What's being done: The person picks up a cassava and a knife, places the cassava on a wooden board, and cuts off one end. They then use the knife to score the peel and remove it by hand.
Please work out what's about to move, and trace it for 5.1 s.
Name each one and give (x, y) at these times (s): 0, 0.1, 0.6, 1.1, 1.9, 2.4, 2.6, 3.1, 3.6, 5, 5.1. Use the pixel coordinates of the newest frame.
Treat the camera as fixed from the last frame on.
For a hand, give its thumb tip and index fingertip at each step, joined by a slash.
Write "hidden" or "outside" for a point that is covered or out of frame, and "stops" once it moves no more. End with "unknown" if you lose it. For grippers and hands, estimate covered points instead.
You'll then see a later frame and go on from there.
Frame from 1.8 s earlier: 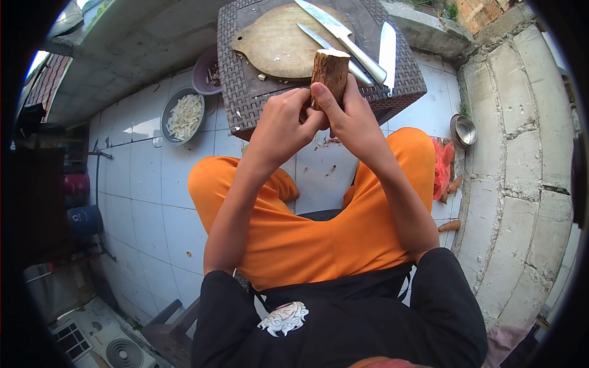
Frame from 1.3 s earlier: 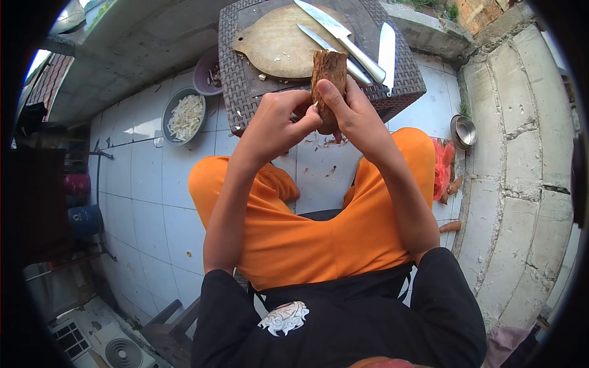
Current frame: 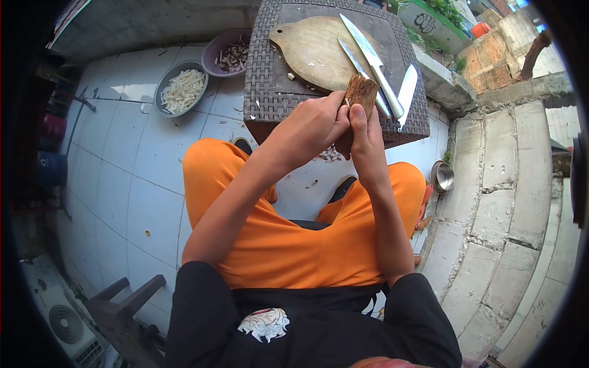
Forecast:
brown cassava piece: (354, 112) (351, 113) (343, 117) (346, 115) (357, 114) (366, 112) (377, 108) (382, 95) (342, 85) (308, 108) (311, 103)
left hand: (347, 107)/(338, 107) (345, 106)/(336, 110) (335, 93)/(325, 108) (337, 96)/(331, 105) (347, 105)/(341, 109) (357, 118)/(356, 110) (364, 134)/(364, 120) (368, 109)/(360, 94) (328, 73)/(336, 65) (276, 62)/(297, 64) (279, 58)/(300, 61)
right hand: (358, 104)/(346, 109) (356, 105)/(343, 108) (345, 108)/(338, 108) (348, 105)/(342, 111) (363, 103)/(351, 109) (377, 99)/(356, 106) (392, 97)/(367, 101) (403, 102)/(364, 87) (375, 107)/(353, 98) (322, 134)/(326, 111) (328, 130)/(331, 107)

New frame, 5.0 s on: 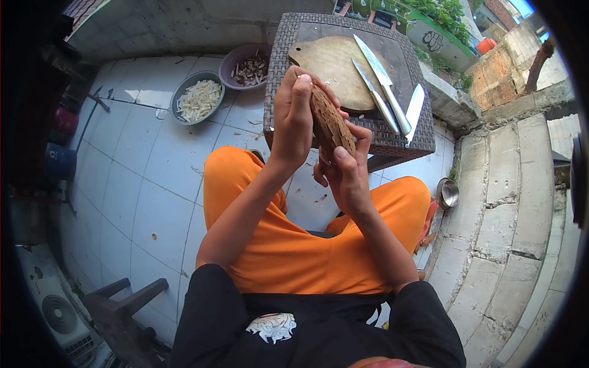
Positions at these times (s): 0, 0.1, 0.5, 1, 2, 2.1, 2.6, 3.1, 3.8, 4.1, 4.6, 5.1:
brown cassava piece: (329, 121) (331, 117) (365, 105) (381, 135) (411, 139) (409, 139) (398, 140) (387, 145) (380, 148) (392, 144) (393, 149) (381, 150)
left hand: (303, 78)/(321, 82) (305, 76)/(323, 79) (361, 100)/(349, 79) (369, 152)/(386, 142) (391, 154)/(389, 145) (388, 152)/(387, 146) (380, 142)/(374, 146) (376, 132)/(362, 139) (367, 126)/(358, 129) (380, 146)/(376, 149) (384, 139)/(376, 159) (373, 128)/(366, 164)
right hand: (340, 145)/(343, 125) (345, 141)/(347, 122) (354, 136)/(379, 111) (415, 117)/(367, 103) (426, 126)/(427, 106) (426, 125)/(426, 105) (411, 125)/(413, 105) (399, 129)/(395, 106) (385, 132)/(389, 112) (402, 127)/(404, 107) (402, 131)/(403, 111) (386, 133)/(388, 111)

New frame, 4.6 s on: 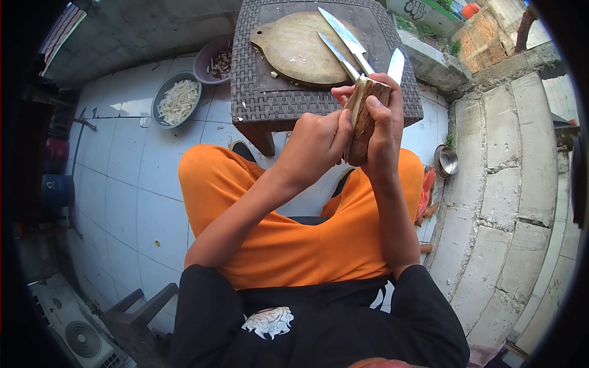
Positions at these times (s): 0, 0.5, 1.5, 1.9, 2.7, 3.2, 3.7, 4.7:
brown cassava piece: (364, 121) (351, 123) (377, 112) (372, 113) (368, 114) (361, 113) (353, 117) (343, 122)
left hand: (350, 110)/(347, 134) (336, 100)/(338, 142) (360, 138)/(357, 145) (352, 130)/(354, 142) (350, 121)/(352, 144) (347, 116)/(351, 139) (338, 114)/(338, 123) (327, 106)/(326, 113)
right hand: (371, 97)/(370, 75) (352, 103)/(352, 78) (387, 91)/(386, 72) (382, 92)/(379, 72) (379, 93)/(373, 71) (372, 92)/(365, 71) (356, 95)/(349, 75) (347, 101)/(337, 82)

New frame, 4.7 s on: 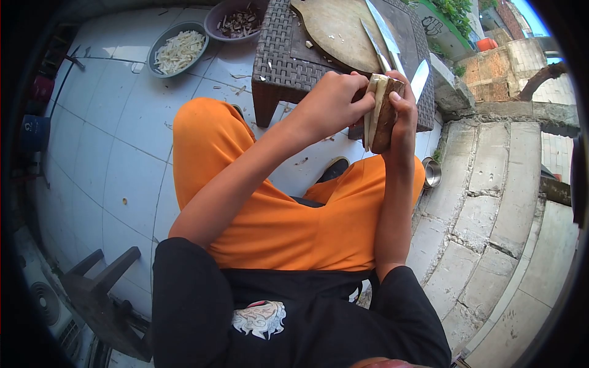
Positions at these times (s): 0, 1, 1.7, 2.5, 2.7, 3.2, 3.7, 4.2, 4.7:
brown cassava piece: (382, 113) (389, 105) (410, 112) (402, 101) (399, 100) (419, 126) (427, 129) (427, 126) (423, 124)
left hand: (373, 92)/(365, 99) (376, 95)/(369, 95) (391, 127)/(394, 127) (393, 111)/(396, 87) (404, 113)/(388, 85) (418, 124)/(410, 108) (424, 119)/(423, 112) (432, 113)/(425, 105) (433, 108)/(423, 98)
right hand: (394, 95)/(384, 74) (402, 88)/(404, 69) (431, 96)/(426, 78) (440, 96)/(415, 76) (424, 102)/(406, 80) (427, 136)/(414, 98) (442, 136)/(426, 100) (444, 128)/(428, 96) (444, 123)/(426, 92)

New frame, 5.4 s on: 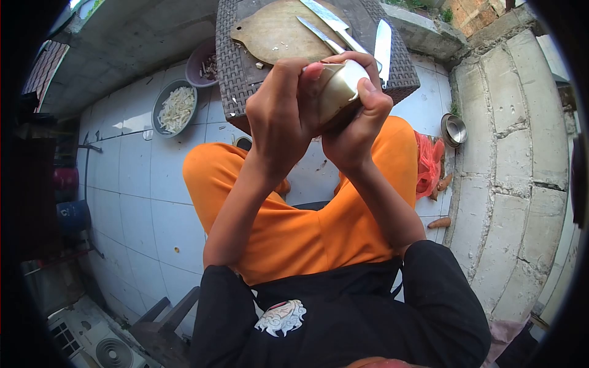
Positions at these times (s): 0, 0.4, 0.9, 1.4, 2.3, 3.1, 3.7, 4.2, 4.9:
brown cassava piece: (338, 96) (339, 96) (324, 98) (346, 87) (360, 83) (360, 89) (355, 92) (349, 95) (344, 95)
left hand: (321, 68)/(308, 70) (318, 63)/(308, 69) (266, 49)/(281, 75) (329, 103)/(315, 116) (330, 122)/(324, 121) (333, 127)/(325, 126) (332, 127)/(319, 130) (331, 127)/(320, 135) (332, 118)/(323, 126)
right hand: (362, 79)/(336, 60) (368, 79)/(336, 58) (358, 62)/(324, 58) (375, 57)/(342, 55) (394, 55)/(357, 52) (394, 57)/(361, 54) (387, 57)/(357, 56) (379, 58)/(348, 57) (375, 59)/(349, 59)

